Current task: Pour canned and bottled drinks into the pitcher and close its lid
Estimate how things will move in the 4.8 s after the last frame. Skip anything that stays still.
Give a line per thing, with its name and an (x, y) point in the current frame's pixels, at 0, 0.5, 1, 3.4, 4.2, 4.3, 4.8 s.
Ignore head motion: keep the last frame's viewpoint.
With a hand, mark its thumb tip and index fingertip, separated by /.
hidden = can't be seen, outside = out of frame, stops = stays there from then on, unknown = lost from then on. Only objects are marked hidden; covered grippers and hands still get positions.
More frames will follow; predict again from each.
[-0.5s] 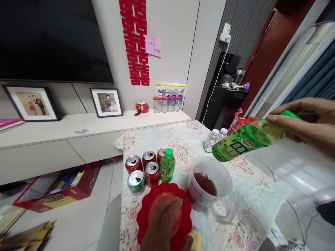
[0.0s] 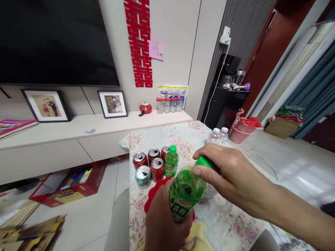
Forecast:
green tea bottle: (187, 192) (188, 200) (187, 197) hidden (183, 168) stops
green bottle cap: (205, 165) (199, 168) (208, 171) (251, 195) stops
right hand: (192, 165)/(204, 174) (196, 171)/(194, 175) (208, 178)/(195, 172) (255, 199)/(246, 189) stops

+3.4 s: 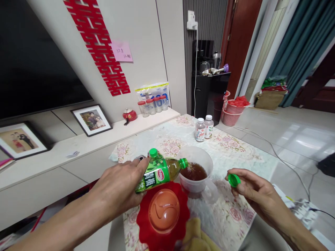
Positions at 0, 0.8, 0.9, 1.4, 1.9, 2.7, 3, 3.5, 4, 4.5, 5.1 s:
green tea bottle: hidden (160, 171) (161, 171) (161, 170) (163, 168) (155, 155) (159, 153) (174, 169) (170, 195) (169, 203) (167, 212)
green bottle cap: (233, 181) (234, 181) (233, 181) (232, 181) (233, 182) (233, 180) (233, 180) (231, 178) (206, 171) (197, 177) (191, 185)
right hand: (235, 185)/(229, 175) (235, 185)/(228, 174) (235, 184)/(227, 174) (234, 186)/(227, 175) (234, 185)/(227, 175) (234, 184)/(227, 173) (234, 184)/(227, 172) (232, 182)/(224, 171) (205, 178)/(199, 167) (194, 182)/(194, 182) (193, 193)/(181, 186)

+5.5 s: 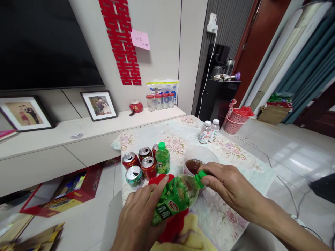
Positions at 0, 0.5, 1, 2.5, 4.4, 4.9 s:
green tea bottle: (176, 197) (178, 196) (178, 199) (177, 195) (166, 138) (166, 138)
green bottle cap: (202, 178) (199, 172) (198, 173) (193, 169) (165, 129) (165, 129)
left hand: (157, 207)/(167, 180) (169, 210)/(171, 180) (170, 218)/(174, 182) (172, 209)/(171, 180) unknown
right hand: (199, 176)/(202, 185) (197, 175)/(192, 177) (201, 179)/(189, 171) (189, 173)/(188, 173) (204, 126)/(205, 121) (202, 126)/(205, 122)

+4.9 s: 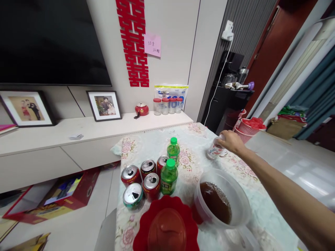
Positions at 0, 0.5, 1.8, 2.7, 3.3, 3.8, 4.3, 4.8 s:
clear bottle with white and pink label: (216, 148) (226, 189) outside (174, 208) (179, 196) (180, 194) (181, 193) (184, 192)
white bottle cap: (221, 138) (266, 154) (220, 249) (289, 227) (292, 238) (287, 236) (291, 239) (290, 239)
right hand: (216, 139)/(218, 135) (244, 160)/(247, 159) outside (293, 240)/(274, 207) (300, 247)/(277, 216) (294, 245)/(273, 215) (299, 248)/(274, 217) (299, 250)/(272, 218)

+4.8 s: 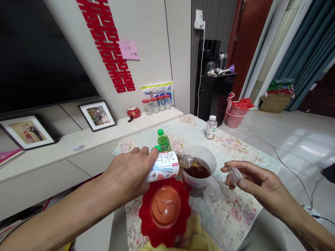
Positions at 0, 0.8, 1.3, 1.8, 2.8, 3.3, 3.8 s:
clear bottle with white and pink label: (166, 166) (171, 162) (179, 160) (187, 162) (172, 178) (175, 198) (177, 201)
white bottle cap: (235, 176) (236, 178) (238, 179) (240, 179) (220, 166) (200, 175) (196, 179)
left hand: (140, 180)/(152, 162) (140, 176)/(158, 156) (146, 177)/(170, 152) (158, 167)/(175, 149) (163, 200)/(169, 177) (165, 213)/(173, 186) (167, 223)/(169, 186)
right hand: (235, 179)/(225, 167) (236, 181)/(226, 168) (237, 183)/(227, 169) (239, 182)/(230, 169) (216, 173)/(212, 157) (197, 181)/(195, 174) (192, 179)/(191, 182)

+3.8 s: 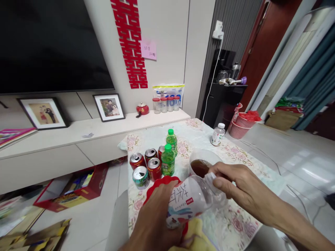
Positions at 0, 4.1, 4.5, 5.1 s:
clear bottle with white and pink label: (188, 199) (180, 150) stops
white bottle cap: (211, 180) (181, 143) stops
clear bottle with white and yellow label: (218, 135) (180, 227) (179, 223) (170, 180)
white bottle cap: (221, 125) (190, 201) (197, 195) (240, 177)
left hand: (174, 219)/(178, 184) (184, 241)/(179, 212) unknown
right hand: (209, 179)/(205, 183) (198, 218)/(177, 220) (207, 200)/(190, 204) (244, 173)/(237, 169)

